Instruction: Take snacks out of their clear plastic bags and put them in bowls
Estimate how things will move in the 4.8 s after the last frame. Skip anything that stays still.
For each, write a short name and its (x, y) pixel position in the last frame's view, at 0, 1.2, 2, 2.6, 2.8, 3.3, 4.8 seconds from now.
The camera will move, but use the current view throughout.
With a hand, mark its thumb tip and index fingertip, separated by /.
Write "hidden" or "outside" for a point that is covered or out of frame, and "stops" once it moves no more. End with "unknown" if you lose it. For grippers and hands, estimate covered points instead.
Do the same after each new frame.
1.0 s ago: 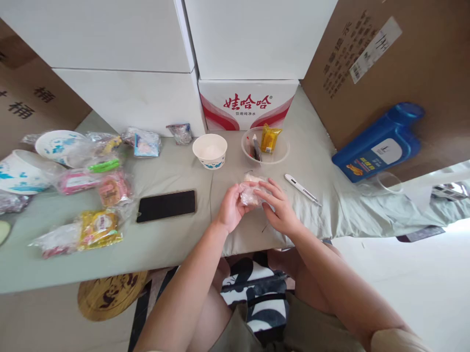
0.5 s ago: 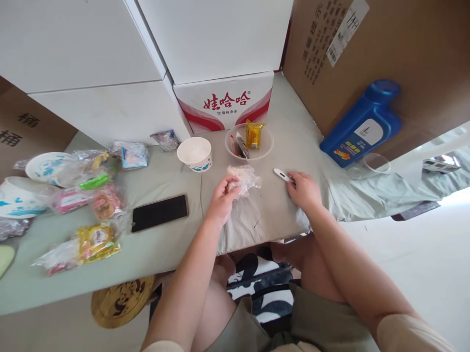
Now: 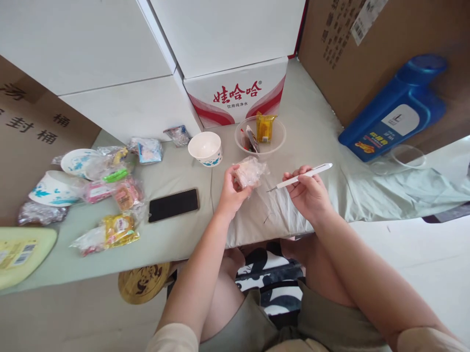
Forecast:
clear plastic wrap: (250, 174) (246, 172) (245, 184) (242, 189) (255, 192) (257, 222) (255, 220)
small orange snack packet: (245, 177) (242, 178) (249, 192) (249, 193) (255, 195) (264, 139) (264, 139)
white utility knife: (301, 177) (332, 181) (300, 173) stops
left hand: (256, 187)/(239, 168) (254, 183)/(233, 171) (238, 185)/(228, 174) (221, 187)/(221, 185) (226, 191)/(226, 192) (246, 203)/(245, 209) (240, 202)/(240, 193)
right hand: (296, 173)/(301, 173) (318, 171)/(322, 169) (265, 201)/(252, 189) (271, 196)/(264, 184) (298, 184)/(291, 184) (278, 205)/(274, 203) (269, 181)/(267, 181)

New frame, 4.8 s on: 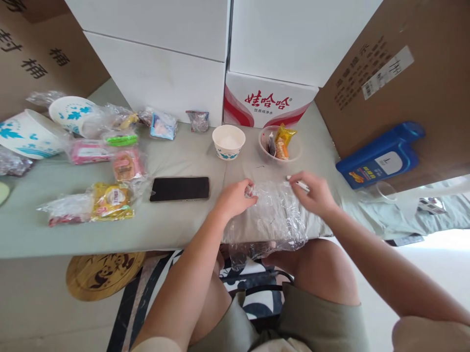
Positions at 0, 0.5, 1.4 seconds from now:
clear plastic wrap: (269, 217) (265, 205) (279, 189)
left hand: (255, 197)/(255, 190) (232, 174)/(234, 171) (256, 185)/(252, 191)
right hand: (292, 183)/(287, 183) (292, 215)/(284, 211) (313, 209)/(309, 206)

